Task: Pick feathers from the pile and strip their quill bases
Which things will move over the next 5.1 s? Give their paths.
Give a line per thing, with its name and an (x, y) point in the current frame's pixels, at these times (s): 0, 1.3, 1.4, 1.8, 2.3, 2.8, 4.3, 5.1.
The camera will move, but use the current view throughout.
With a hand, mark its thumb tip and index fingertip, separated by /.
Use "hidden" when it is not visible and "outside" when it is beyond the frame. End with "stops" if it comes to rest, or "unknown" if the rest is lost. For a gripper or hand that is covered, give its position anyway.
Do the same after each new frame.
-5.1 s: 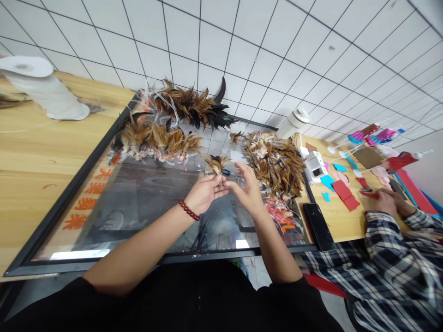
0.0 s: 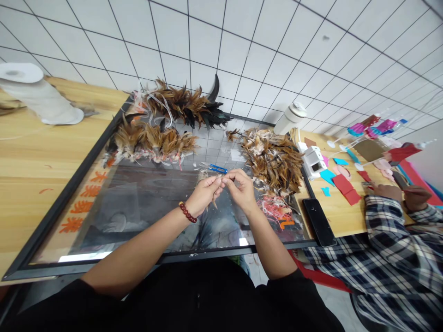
small bunch of brown feathers: (217, 189) (219, 197) (220, 198) (241, 176) (229, 182) (220, 191) (217, 189) (227, 189)
left hand: (226, 178)/(223, 187) (230, 185)/(225, 190) (231, 186)/(226, 192) (218, 174)/(215, 179) (217, 171)/(216, 164) (229, 184)/(225, 193) (225, 181)/(223, 187) (226, 189)/(226, 199)
right hand: (225, 178)/(224, 180) (226, 181)/(223, 180) (226, 180)/(226, 183) (258, 167)/(255, 170) (243, 173)/(240, 176) (225, 179)/(223, 180) (241, 185)/(234, 184) (233, 182)/(227, 185)

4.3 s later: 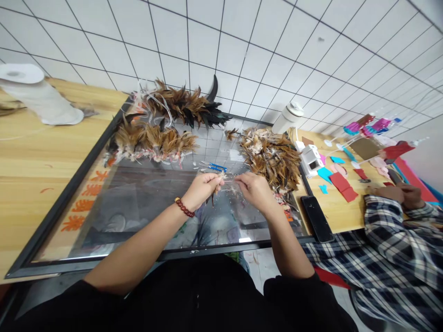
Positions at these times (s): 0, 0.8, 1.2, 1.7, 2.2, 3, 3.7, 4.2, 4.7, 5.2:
small bunch of brown feathers: (217, 187) (226, 186) (227, 187) (226, 184) (222, 184) (213, 182) (220, 191) (225, 195) (222, 192) (224, 191)
left hand: (224, 179)/(223, 185) (225, 187)/(226, 196) (224, 187)/(225, 195) (223, 181)/(224, 190) (225, 183)/(225, 191) (220, 173)/(218, 173) (226, 181)/(221, 190) (229, 182)/(225, 188) (231, 185)/(217, 187) (226, 177)/(221, 170)
right hand: (240, 182)/(233, 182) (232, 180)/(226, 183) (229, 182)/(227, 185) (228, 181)/(227, 186) (225, 176)/(223, 180) (223, 189)/(221, 181) (226, 182)/(226, 177) (228, 179)/(227, 175) (234, 179)/(231, 164) (228, 178)/(228, 183)

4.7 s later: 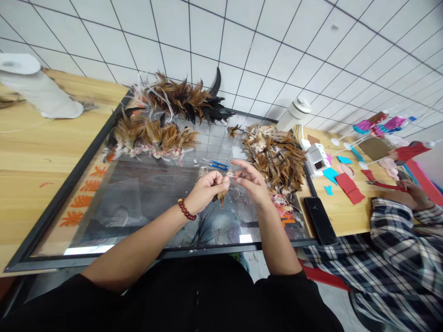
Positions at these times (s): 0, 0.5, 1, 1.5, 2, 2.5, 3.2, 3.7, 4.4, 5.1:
small bunch of brown feathers: (222, 192) (224, 190) (219, 185) (213, 179) (214, 177) (214, 186) (225, 190) (225, 188) (225, 179) (220, 161)
left hand: (232, 185)/(217, 186) (227, 176)/(223, 168) (227, 178)/(225, 185) (221, 171)/(221, 174) (220, 171)/(221, 175) (224, 176)/(224, 178) (232, 188)/(228, 196) (230, 184)/(228, 194) (226, 179)/(225, 179) (219, 174)/(223, 172)
right hand: (236, 178)/(233, 162) (229, 177)/(229, 182) (229, 175)/(226, 175) (231, 173)/(232, 176) (226, 175)/(228, 181) (229, 174)/(230, 179) (227, 181)/(226, 184) (232, 178)/(226, 177) (224, 183)/(227, 180) (220, 182)/(219, 183)

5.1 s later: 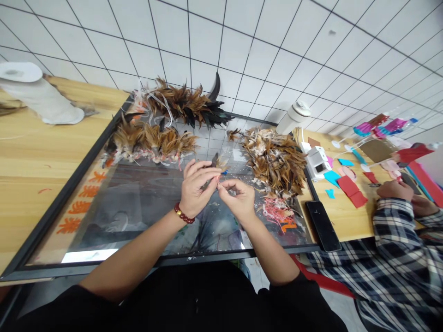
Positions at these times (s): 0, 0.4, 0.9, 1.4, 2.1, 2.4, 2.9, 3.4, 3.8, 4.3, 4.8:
small bunch of brown feathers: (219, 166) (220, 186) (225, 186) (221, 188) (226, 197) (224, 190) (221, 193) (225, 195) (228, 195) (223, 200) (220, 189)
left hand: (218, 179)/(222, 177) (218, 180)/(221, 181) (213, 174)/(213, 177) (216, 178)/(212, 178) (228, 184)/(224, 186) (226, 181)/(222, 180) (220, 183)/(219, 180) (215, 182)/(217, 180) (214, 182)/(217, 180) (219, 182)/(219, 181) (217, 179)/(211, 178)
right hand: (220, 187)/(218, 188) (224, 182)/(220, 181) (231, 179)/(231, 182) (229, 179)/(229, 181) (228, 182)/(224, 170) (228, 182)/(224, 186) (220, 188)/(218, 178) (224, 180)/(219, 178) (222, 182)/(221, 183) (224, 183)/(225, 186) (239, 174)/(239, 179)

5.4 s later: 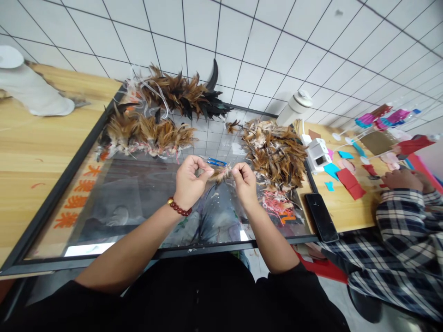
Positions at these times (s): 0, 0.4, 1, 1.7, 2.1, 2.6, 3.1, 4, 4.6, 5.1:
small bunch of brown feathers: (219, 174) (217, 174) (223, 169) (196, 149) (145, 140) hidden hidden hidden hidden hidden
blue thread snips: (215, 162) (215, 162) (215, 162) (215, 162) (215, 162) (215, 162) (218, 164) (197, 152) stops
left hand: (213, 171)/(204, 167) (212, 168)/(201, 162) (215, 165)/(212, 167) (192, 165)/(188, 162) (143, 152)/(141, 152) (128, 148)/(129, 142) (213, 164)/(218, 159) (156, 166)/(162, 161) (148, 162)/(155, 157) (148, 164)/(155, 159)
right hand: (235, 168)/(234, 174) (235, 166)/(234, 173) (236, 166)/(234, 165) (227, 170)/(228, 165) (225, 171)/(224, 170) (226, 170)/(225, 169) (235, 166)/(232, 162) (162, 188)/(178, 163) (179, 190)/(202, 167) (209, 197)/(219, 173)

